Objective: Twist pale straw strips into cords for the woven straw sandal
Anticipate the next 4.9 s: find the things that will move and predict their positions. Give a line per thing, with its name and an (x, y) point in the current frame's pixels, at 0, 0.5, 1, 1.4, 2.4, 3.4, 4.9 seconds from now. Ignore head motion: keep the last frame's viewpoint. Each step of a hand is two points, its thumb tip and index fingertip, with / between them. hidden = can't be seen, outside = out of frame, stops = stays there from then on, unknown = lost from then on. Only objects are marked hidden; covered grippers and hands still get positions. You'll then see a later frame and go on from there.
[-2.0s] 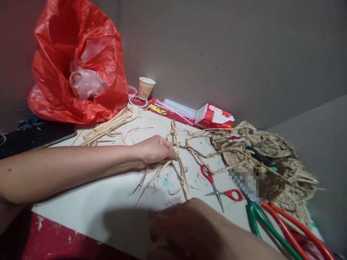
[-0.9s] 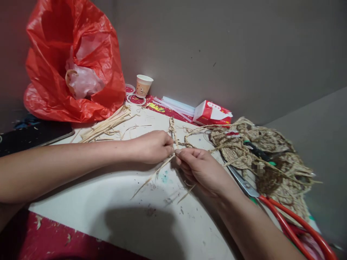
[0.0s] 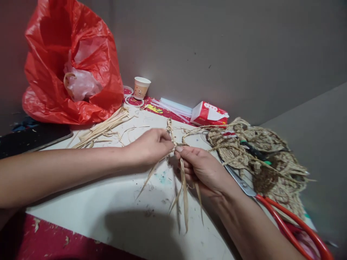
left hand: (175, 146)/(177, 150) (170, 155)/(174, 164) (174, 158)/(170, 162) (171, 157)/(164, 162) (176, 157)/(173, 163) (169, 154)/(166, 163) (172, 153)/(170, 163)
right hand: (174, 147)/(180, 159) (173, 154)/(175, 165) (174, 158)/(181, 170) (178, 158)/(190, 170) unknown

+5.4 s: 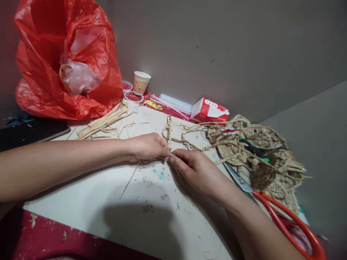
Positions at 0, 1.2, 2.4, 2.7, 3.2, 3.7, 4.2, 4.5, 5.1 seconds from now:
braided straw cord with loose ends: (170, 147) (171, 145) (178, 142) (177, 142) stops
left hand: (172, 156)/(168, 160) (174, 153)/(170, 159) (157, 140)/(147, 146) (106, 106)/(96, 111) unknown
right hand: (171, 157)/(178, 169) (161, 196)/(161, 210) (174, 143)/(188, 161) (173, 143)/(185, 161) stops

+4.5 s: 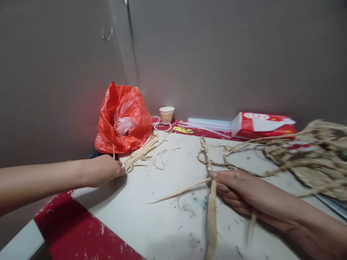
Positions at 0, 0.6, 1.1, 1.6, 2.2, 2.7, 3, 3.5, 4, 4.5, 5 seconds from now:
narrow pale straw strip: hidden hidden (138, 156) (181, 173) (178, 197) (176, 196) (175, 195) (179, 195) hidden hidden hidden
left hand: (115, 175)/(117, 181) (144, 165)/(140, 173) (152, 151)/(149, 154) (198, 168)/(194, 168) (210, 181)/(205, 176) (214, 176)/(205, 178) (211, 175)/(203, 177) (205, 176)/(201, 183) (209, 175)/(209, 186) (218, 192)/(220, 185) (215, 180)/(212, 186)
right hand: (208, 169)/(229, 191) (209, 170)/(229, 190) (208, 170)/(229, 191) (208, 170)/(228, 189) (209, 167)/(226, 188) (208, 167)/(226, 187) (208, 169)/(225, 186) (201, 170)/(220, 188) (201, 168)/(213, 191) (200, 172)/(213, 191) (201, 176)/(215, 190)

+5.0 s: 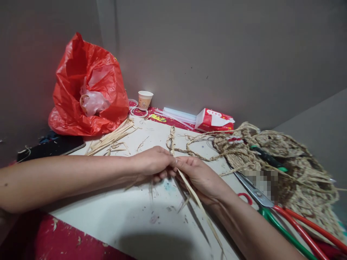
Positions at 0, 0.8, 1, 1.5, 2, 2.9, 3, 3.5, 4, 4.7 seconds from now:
braided straw cord with loose ends: (172, 153) (171, 154) (171, 154) (171, 157) (171, 158) (171, 157) (169, 157) (168, 153) (170, 156) (167, 157)
left hand: (179, 165)/(176, 170) (172, 163)/(170, 168) (173, 164)/(170, 168) (174, 164)/(172, 171) (171, 167)/(170, 174) (173, 166)/(170, 173) (172, 165)/(169, 171) (176, 164)/(168, 171) (172, 169)/(170, 173) (160, 185)/(167, 180)
right hand: (169, 162)/(177, 173) (171, 158)/(174, 171) (170, 155)/(176, 171) (171, 165)/(174, 175) (176, 167)/(183, 179) (167, 186)/(169, 195) (162, 204)/(169, 220) (167, 158)/(170, 174) (170, 161)/(183, 175) (163, 162)/(174, 178)

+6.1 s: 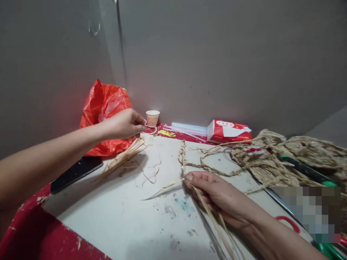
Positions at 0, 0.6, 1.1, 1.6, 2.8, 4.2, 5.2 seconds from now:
wide pale straw strip: hidden hidden hidden hidden (120, 159) (175, 206) (183, 213)
short pale straw strip: hidden hidden (121, 156) (126, 193) stops
looped straw scrap: (123, 171) (123, 171) (123, 171) (131, 166) (144, 171) stops
left hand: (144, 132)/(142, 136) (143, 141)/(140, 142) (135, 152)/(133, 152) (131, 165)/(131, 163) (138, 146)/(135, 149) (187, 176)/(178, 170) (189, 176)/(181, 172)

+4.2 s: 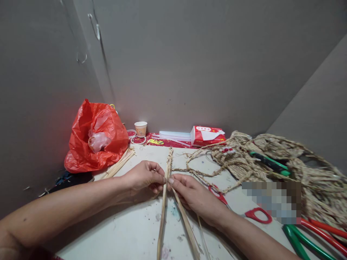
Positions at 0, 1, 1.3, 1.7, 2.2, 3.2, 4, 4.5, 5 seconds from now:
wide pale straw strip: (163, 213) (170, 219) (173, 222) (165, 181) (165, 221) (156, 216) (161, 220) (162, 221) (166, 223)
long thin straw sliver: hidden hidden hidden (145, 160) (73, 191) (91, 177) stops
left hand: (171, 182)/(164, 178) (172, 182)/(166, 179) (172, 184)/(166, 181) (139, 147)/(134, 144) (117, 162)/(117, 162) (166, 180)/(160, 181) (168, 185)/(164, 186) (169, 188)/(164, 187) (167, 188)/(162, 184)
right hand: (165, 177)/(171, 191) (166, 182)/(175, 191) (167, 184)/(176, 190) (170, 184)/(180, 191) (166, 183)/(175, 191) (163, 181)/(173, 192) (163, 187)/(173, 194) (162, 189)/(171, 195) (163, 187)/(171, 196)

